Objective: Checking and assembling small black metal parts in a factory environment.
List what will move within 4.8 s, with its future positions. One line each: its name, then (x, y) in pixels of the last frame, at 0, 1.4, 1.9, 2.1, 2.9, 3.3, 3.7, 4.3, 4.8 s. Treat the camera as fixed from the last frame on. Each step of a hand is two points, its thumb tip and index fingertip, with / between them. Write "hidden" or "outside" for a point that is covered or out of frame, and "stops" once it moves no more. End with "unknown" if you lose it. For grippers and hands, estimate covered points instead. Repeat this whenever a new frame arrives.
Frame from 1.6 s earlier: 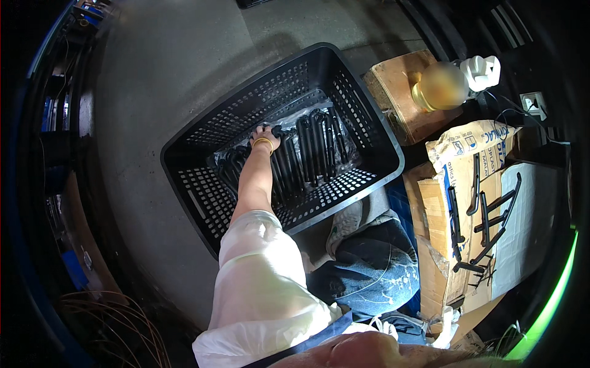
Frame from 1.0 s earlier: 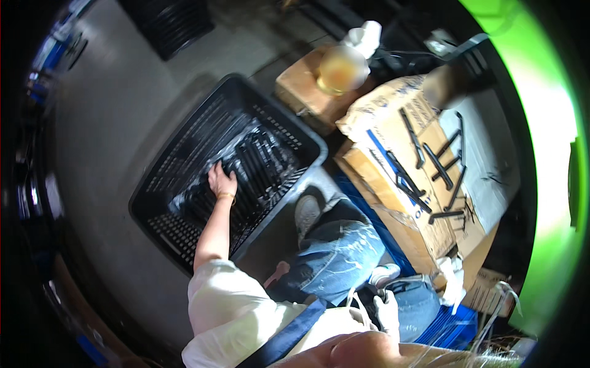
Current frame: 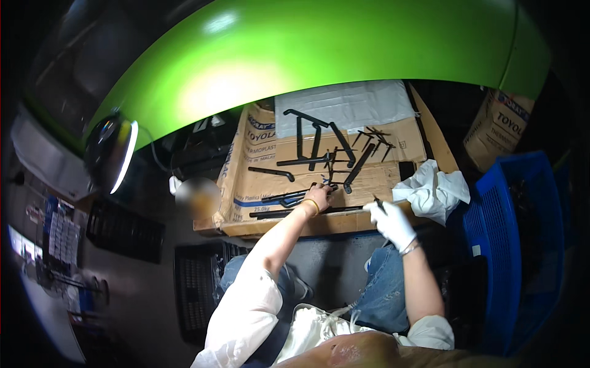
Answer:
small trimming knife: (379, 203) hidden (526, 277) (508, 264) (372, 187) (344, 194) hidden hidden hidden
black angled handle with holes: hidden hidden hidden hidden hidden (281, 187) (275, 216) (329, 153) (325, 121)
left hand: (330, 198)/(328, 188) (423, 183)/(428, 152) (371, 191)/(372, 177) (312, 202)/(308, 191) (307, 222)/(312, 215) (280, 179)/(276, 170) (224, 187)/(227, 181) (279, 207)/(275, 199) (290, 217)/(286, 203)
right hand: (372, 204)/(367, 209) (489, 178)/(490, 170) (525, 268)/(525, 263) (488, 206)/(481, 201) (365, 188)/(360, 189) (333, 194)/(334, 195) (300, 229)/(300, 214) (328, 170)/(332, 174) (324, 132)/(327, 128)

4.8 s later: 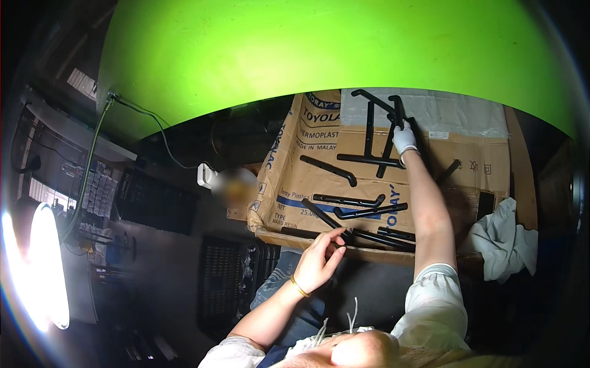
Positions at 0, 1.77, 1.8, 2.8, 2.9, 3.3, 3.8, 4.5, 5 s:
small trimming knife: hidden hidden hidden hidden hidden (383, 239) (410, 234) (349, 262) hidden
black angled handle with holes: hidden (396, 183) (401, 180) (344, 197) (318, 204) (320, 199) (390, 240) (350, 214) (373, 241)
left hand: (343, 250)/(342, 230) (369, 268)/(366, 264) (369, 275)/(366, 271) (347, 235)/(352, 226) (332, 222)/(341, 211) (322, 228)/(330, 219) (366, 261)/(387, 257) (313, 247)/(339, 234) (310, 250)/(349, 247)
right hand: (396, 126)/(399, 121) (419, 200)/(419, 190) (432, 197)/(432, 187) (371, 220)/(371, 206) (352, 240)/(351, 218) (367, 248)/(375, 226) (385, 236)/(392, 238) (354, 278)/(349, 274) (345, 283)/(347, 281)

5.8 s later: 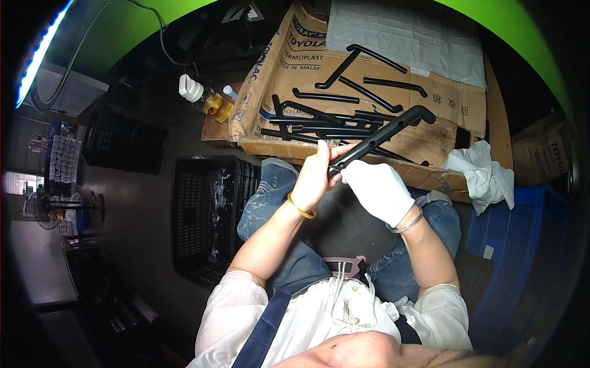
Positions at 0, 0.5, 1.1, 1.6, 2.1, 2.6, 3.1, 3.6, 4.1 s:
small trimming knife: hidden hidden hidden hidden hidden hidden hidden (387, 216) (366, 245)
black angled handle with holes: (378, 138) (380, 139) (375, 136) (338, 171) (361, 176) (389, 184) (365, 198) (374, 173) (346, 146)
left hand: (321, 137)/(353, 147) (324, 139)/(353, 151) (314, 149)/(349, 154) (329, 185)/(330, 195) (354, 207)/(357, 210) (385, 230)/(390, 211) (361, 253)/(371, 227) (365, 245)/(370, 207) (342, 252)/(349, 184)
right hand: (351, 176)/(351, 175) (352, 177)/(352, 177) (346, 183)/(346, 190) (353, 199)/(361, 196) (366, 175)/(370, 174) (375, 198)/(385, 203) (354, 216)/(358, 212) (388, 219)/(380, 211) (363, 251)/(363, 242)

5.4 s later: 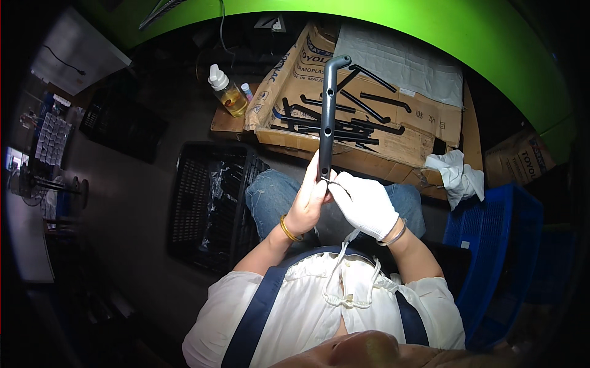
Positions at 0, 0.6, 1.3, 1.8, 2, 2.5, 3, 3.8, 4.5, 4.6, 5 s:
small trimming knife: (337, 186) (365, 167) (362, 162) (342, 190) (342, 190) (341, 192) (394, 158) (349, 197) (348, 200) (347, 199) (356, 186)
black angled handle with holes: (328, 117) (333, 123) (353, 142) (341, 141) (344, 142) (342, 144) (359, 180) (337, 195) (337, 197) (336, 196) (342, 187)
left hand: (326, 184)/(322, 150) (332, 184)/(330, 152) (340, 188)/(343, 182) (332, 187)/(335, 172) (334, 188)/(336, 173) (335, 190)/(332, 177) (339, 208)/(335, 197) (339, 195)/(347, 192) (339, 200)/(341, 196) (336, 200)/(340, 196) (335, 186)/(339, 180)
right hand: (334, 189)/(334, 187) (350, 169)/(351, 164) (347, 164)/(346, 165) (345, 194)/(346, 194) (344, 196)/(346, 195) (341, 197)/(345, 200) (375, 159)/(385, 145) (352, 202)/(350, 194) (348, 204)/(350, 203) (355, 196)/(356, 196) (341, 191)/(346, 180)

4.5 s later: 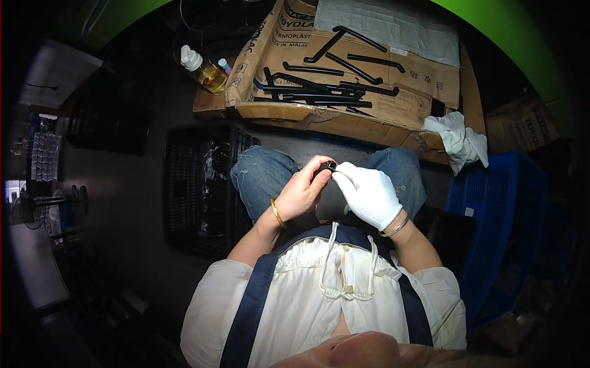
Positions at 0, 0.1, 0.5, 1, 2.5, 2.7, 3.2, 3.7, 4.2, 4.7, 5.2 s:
small trimming knife: (339, 172) (339, 171) (347, 157) (319, 180) hidden hidden hidden hidden hidden hidden (359, 128)
black angled handle with holes: (327, 169) (327, 168) (330, 159) (314, 168) (306, 163) (301, 177) (314, 188) (433, 236) hidden hidden hidden
black angled handle with holes: hidden hidden hidden hidden hidden hidden hidden hidden (304, 92) (289, 67) (353, 116)
left hand: (329, 173)/(333, 168) (327, 173)/(331, 168) (322, 158)/(327, 150) (308, 177)/(312, 176) (308, 187)/(306, 179) (259, 139)/(281, 157) (285, 131)/(307, 142) (323, 141)/(332, 139) (299, 90)/(303, 81) (293, 62)/(292, 52) (321, 165)/(326, 156)
right hand: (339, 177)/(342, 175) (347, 167)/(349, 167) (329, 164)/(335, 151) (327, 189)/(323, 185) (315, 175)/(318, 179) (324, 185)/(330, 177) (328, 227)/(339, 221) (437, 244)/(432, 249) (403, 256)/(400, 258) (451, 200)/(446, 199) (340, 127)/(335, 126)

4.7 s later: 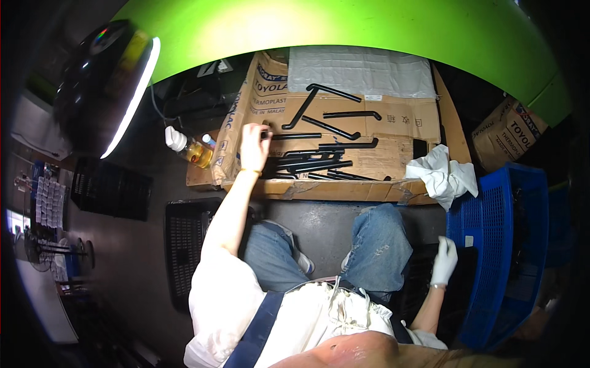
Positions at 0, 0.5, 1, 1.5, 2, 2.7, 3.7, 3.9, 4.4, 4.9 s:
small trimming knife: hidden (328, 207) (328, 221) (315, 244) (303, 264) (303, 265) (329, 236) (333, 229) (329, 226) (330, 223)
black angled handle with holes: (265, 143) (322, 195) (316, 218) (303, 215) (324, 220) (327, 225) (315, 211) (324, 218) (307, 220) (308, 218)
left hand: (268, 136)/(265, 127) (298, 244)/(303, 233) (306, 249)/(314, 239) (284, 245)/(300, 228) (283, 247)/(309, 236) (289, 247)/(312, 239) (309, 256)/(311, 242) (319, 263)/(310, 244) (268, 247)/(309, 239) (307, 264)/(299, 246)
right hand: (441, 241)/(438, 241) (309, 209)/(306, 207) (311, 224)/(305, 222) (329, 243)/(324, 241) (309, 272)/(311, 269) (310, 268)/(314, 268) (318, 238)/(321, 241) (314, 232)/(322, 234) (324, 234)/(319, 230) (311, 229)/(315, 226)

